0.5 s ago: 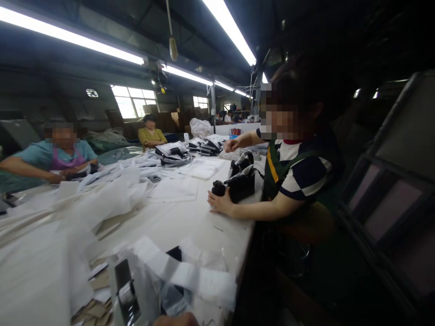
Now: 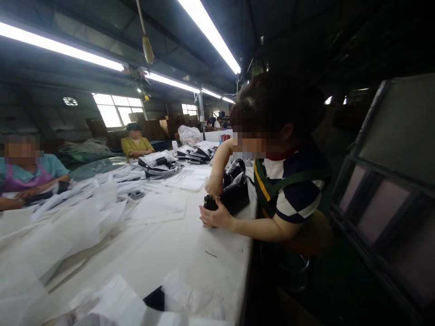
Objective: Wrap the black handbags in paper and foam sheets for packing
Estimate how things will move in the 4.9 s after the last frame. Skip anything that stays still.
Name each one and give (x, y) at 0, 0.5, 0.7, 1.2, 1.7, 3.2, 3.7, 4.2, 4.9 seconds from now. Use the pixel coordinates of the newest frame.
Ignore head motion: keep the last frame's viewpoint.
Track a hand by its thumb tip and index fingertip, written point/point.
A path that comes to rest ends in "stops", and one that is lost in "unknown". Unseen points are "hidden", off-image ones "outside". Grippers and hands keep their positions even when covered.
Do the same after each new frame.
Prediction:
right hand: (193, 226)/(190, 220) (206, 210)/(198, 214) (200, 215)/(198, 210) (230, 221)/(226, 215) (246, 198)/(243, 192) unknown

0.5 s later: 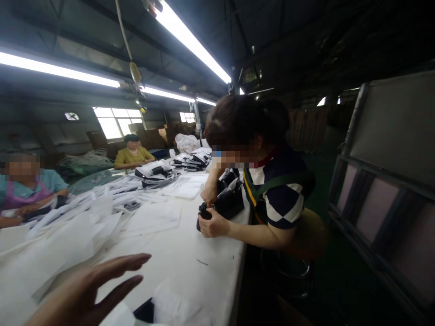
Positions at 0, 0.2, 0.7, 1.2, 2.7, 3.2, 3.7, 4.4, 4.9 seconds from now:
left hand: (139, 281)/(147, 261) (186, 273)/(189, 255) (191, 249)/(182, 229) unknown
right hand: (197, 218)/(190, 222) (191, 223)/(189, 218) (220, 228)/(215, 222) (236, 204)/(232, 198) unknown

